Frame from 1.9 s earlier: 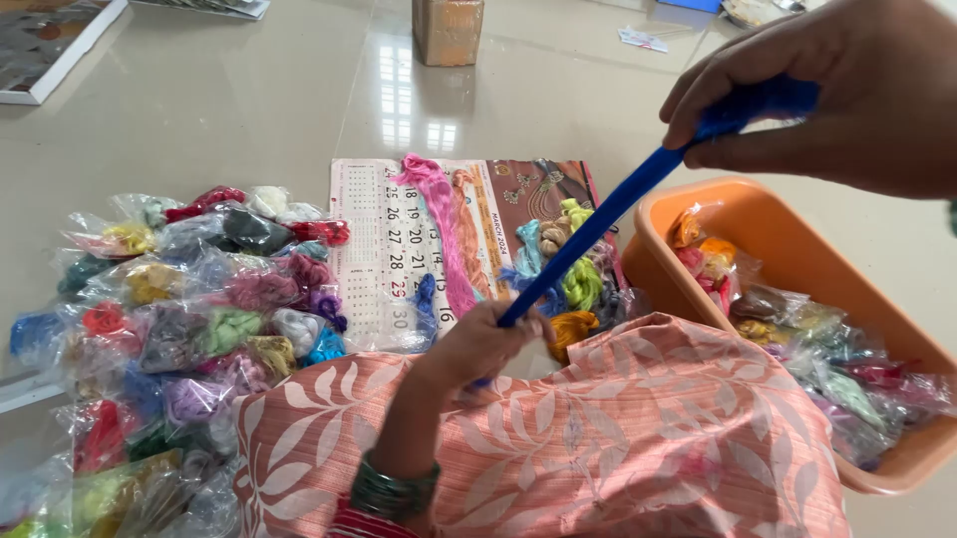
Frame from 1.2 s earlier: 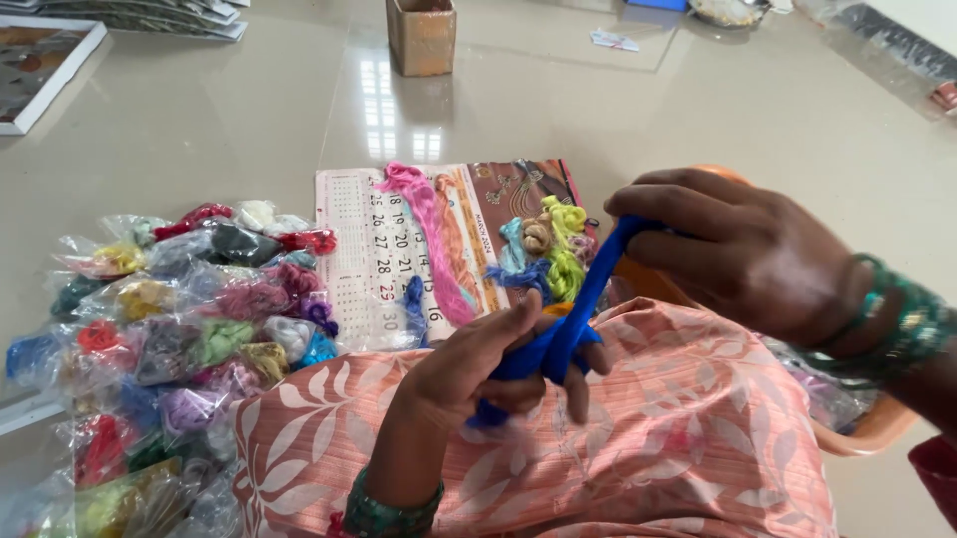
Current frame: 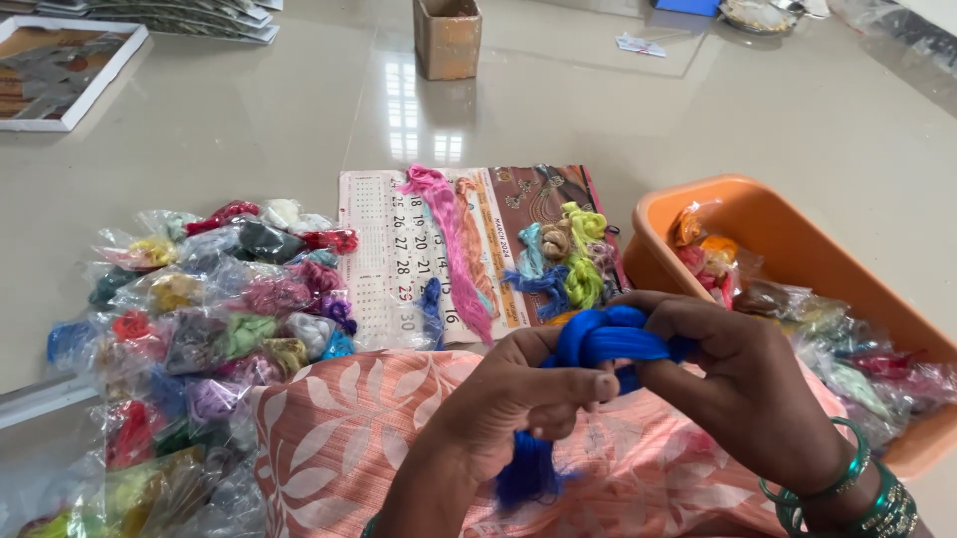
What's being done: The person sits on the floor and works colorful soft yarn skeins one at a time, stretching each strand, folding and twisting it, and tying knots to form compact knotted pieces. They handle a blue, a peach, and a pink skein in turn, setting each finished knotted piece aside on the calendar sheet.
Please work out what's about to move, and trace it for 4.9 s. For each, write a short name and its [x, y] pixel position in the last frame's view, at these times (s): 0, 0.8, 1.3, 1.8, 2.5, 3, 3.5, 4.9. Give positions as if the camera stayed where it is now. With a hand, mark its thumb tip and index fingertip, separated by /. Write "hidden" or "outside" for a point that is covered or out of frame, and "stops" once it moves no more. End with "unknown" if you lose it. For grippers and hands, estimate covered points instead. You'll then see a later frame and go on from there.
royal blue yarn skein: [595, 344] [597, 354] [606, 370] [572, 333] [588, 326] [616, 320] [632, 337] [628, 370]
left hand: [602, 388]/[603, 368] [578, 339]/[592, 337] [582, 360]/[597, 381] [557, 322]/[570, 327] [590, 356]/[593, 332] [543, 328]/[563, 333] [631, 394]/[610, 274] [526, 284]/[550, 276]
right hand: [643, 367]/[631, 343] [628, 343]/[600, 326] [629, 345]/[593, 318] [629, 350]/[614, 306] [623, 349]/[610, 320] [730, 285]/[712, 274] [647, 346]/[633, 313] [757, 484]/[741, 448]

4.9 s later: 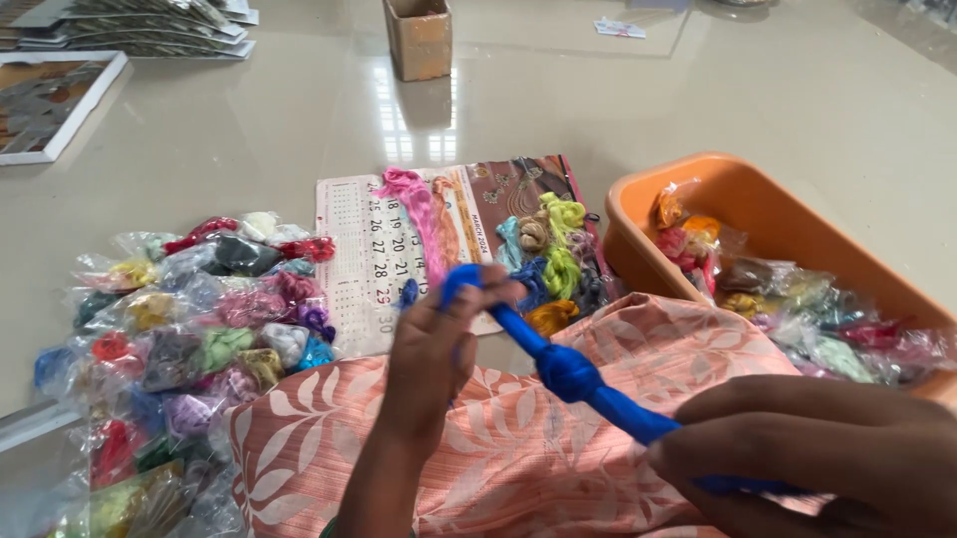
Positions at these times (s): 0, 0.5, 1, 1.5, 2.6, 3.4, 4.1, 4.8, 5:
royal blue yarn skein: [568, 374] [621, 338] [668, 266] [613, 287] [528, 338] [531, 345] [550, 357] [554, 337] [560, 343]
left hand: [470, 291]/[498, 281] [610, 388]/[647, 439] [513, 384]/[493, 324] [578, 392]/[586, 412] [488, 308]/[561, 384] [525, 332]/[576, 352] [564, 387]/[572, 406] [571, 360]/[564, 361] [552, 351]/[540, 360]
right hand: [691, 485]/[670, 449] [671, 276]/[679, 250] [768, 221]/[794, 202] [708, 240]/[724, 202] [561, 277]/[577, 243] [579, 369]/[546, 374] [588, 383]/[551, 378] [599, 367]/[574, 338] [603, 359]/[574, 329]

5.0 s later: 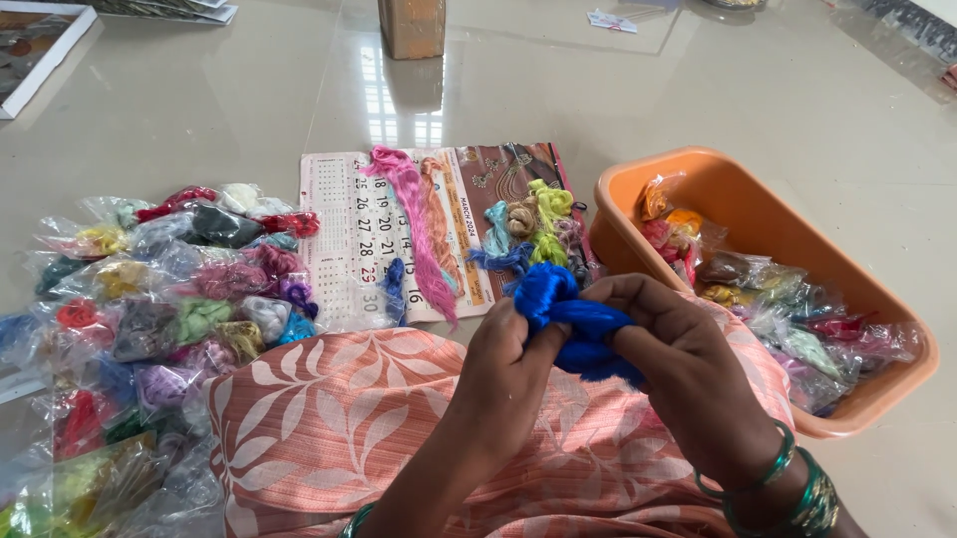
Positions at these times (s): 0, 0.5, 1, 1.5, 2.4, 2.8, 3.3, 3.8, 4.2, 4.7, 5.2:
royal blue yarn skein: [568, 317] [569, 318] [578, 319] [565, 313] [566, 325] [585, 330] [578, 322] [548, 308] [559, 313] [578, 302] [586, 303]
left hand: [560, 324]/[546, 334] [564, 330]/[561, 352] [567, 329]/[559, 347] [550, 329]/[551, 341] [558, 337]/[575, 330] [574, 351]/[590, 351] [566, 337]/[582, 328] [554, 327]/[569, 328] [568, 332]/[579, 338] [553, 310]/[568, 317] [551, 306]/[564, 302]
right hand: [611, 331]/[583, 303] [623, 329]/[597, 298] [620, 316]/[587, 307] [628, 311]/[618, 291] [619, 328]/[592, 295] [622, 315]/[587, 292] [640, 307]/[590, 280] [587, 353]/[603, 301] [592, 361]/[584, 299] [635, 321]/[644, 282] [668, 306]/[684, 272]

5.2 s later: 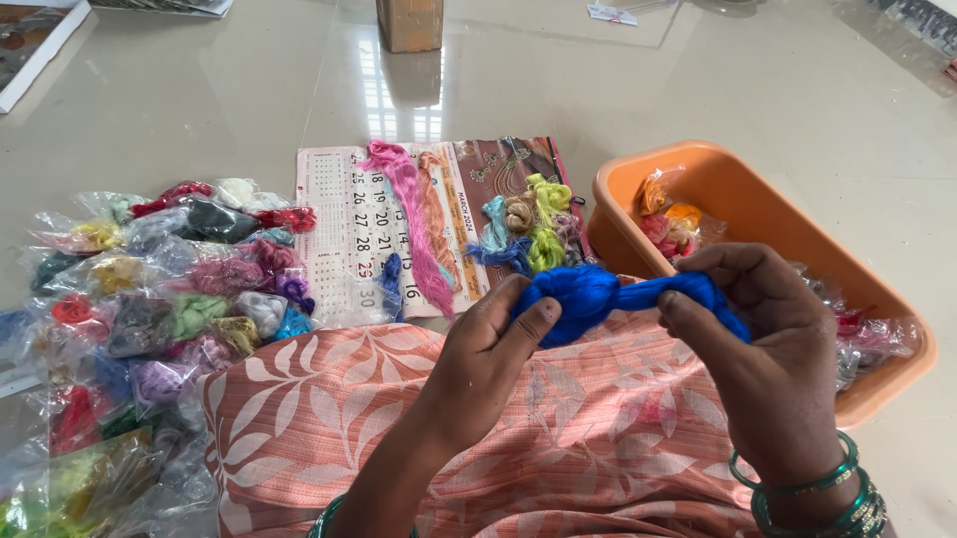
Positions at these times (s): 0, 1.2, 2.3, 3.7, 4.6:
royal blue yarn skein: [586, 299] [612, 336] [572, 323] [563, 220] [565, 233]
left hand: [551, 302]/[564, 298] [562, 359]/[576, 362] [552, 343]/[560, 350] [502, 296]/[501, 302] [526, 366]/[524, 369]
right hand: [670, 302]/[686, 267] [683, 296]/[698, 258] [569, 363]/[573, 295] [575, 226]/[572, 216] [451, 318]/[433, 289]

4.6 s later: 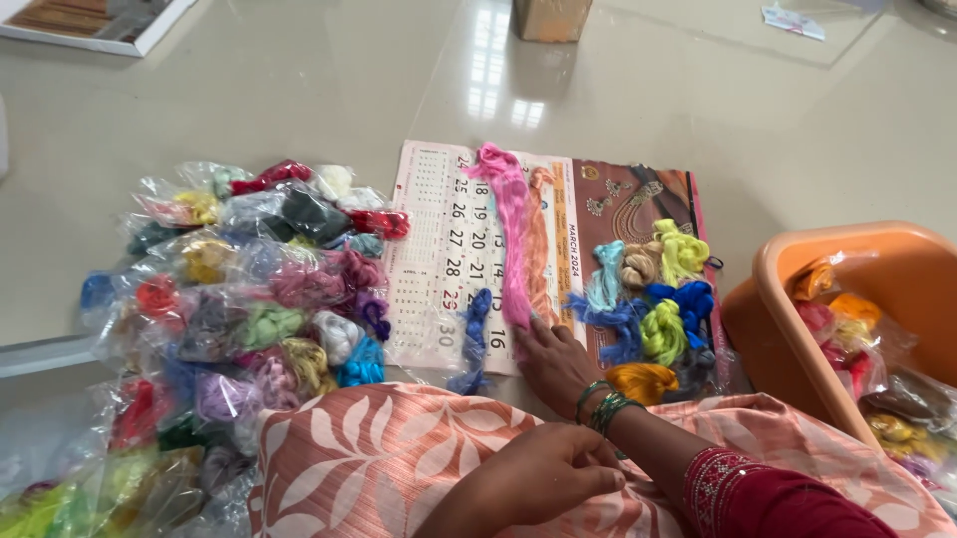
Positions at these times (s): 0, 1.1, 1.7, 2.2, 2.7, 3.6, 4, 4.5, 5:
peach yarn skein: [541, 247] [564, 309] [552, 320] [593, 398] [679, 229] [629, 347] [573, 425] [707, 224] [621, 478]
pink yarn skein: [516, 236] [516, 269] stops
left hand: [616, 480]/[609, 474] [612, 427]/[606, 432] [567, 368]/[512, 307] [578, 386]/[589, 355] [558, 355]/[567, 352] [628, 451]/[535, 301] [648, 438]/[567, 287] [561, 354]/[570, 347] [651, 432]/[651, 376]
right hand: [527, 365]/[513, 329] [543, 255]/[549, 236] [596, 326]/[557, 307] [574, 424]/[551, 376] [871, 70]/[869, 40] [726, 268]/[700, 242] [615, 411]/[585, 386] [950, 34]/outside [603, 515]/[589, 480]

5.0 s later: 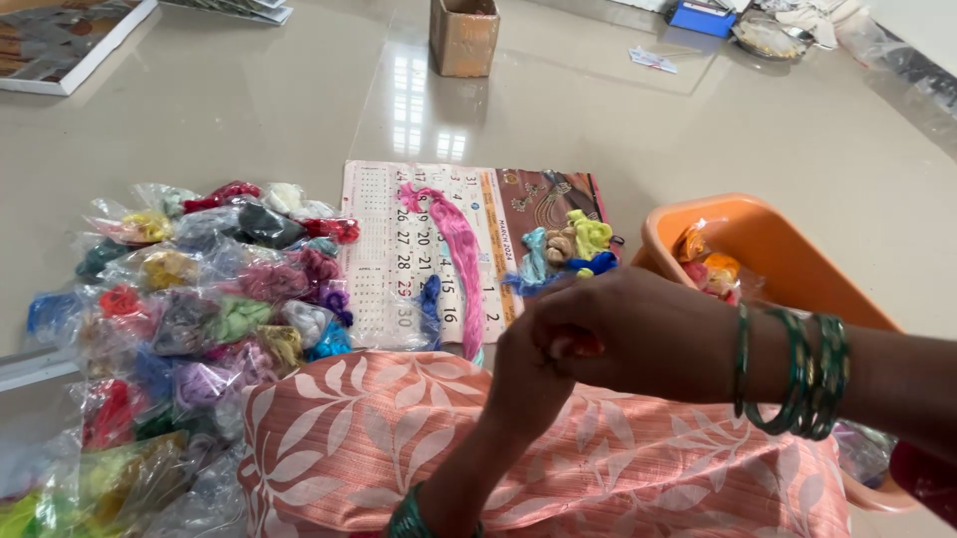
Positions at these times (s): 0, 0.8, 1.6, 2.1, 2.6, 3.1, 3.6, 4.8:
peach yarn skein: [568, 345] [615, 300] [608, 333] [635, 296] [657, 301] [650, 293] [638, 364] [603, 362]
left hand: [587, 334]/[583, 295] [551, 327]/[562, 320] [643, 401]/[615, 292] [594, 347]/[609, 376] [591, 356]/[606, 384] [557, 345]/[565, 369] [652, 418]/[647, 346] [582, 325]/[621, 369]
right hand: [559, 369]/[547, 353] [691, 288]/[673, 264] [674, 321]/[642, 296] [720, 231]/[708, 222] [776, 229]/[760, 229] [788, 225]/[773, 223] [643, 383]/[600, 344] [676, 384]/[675, 376]

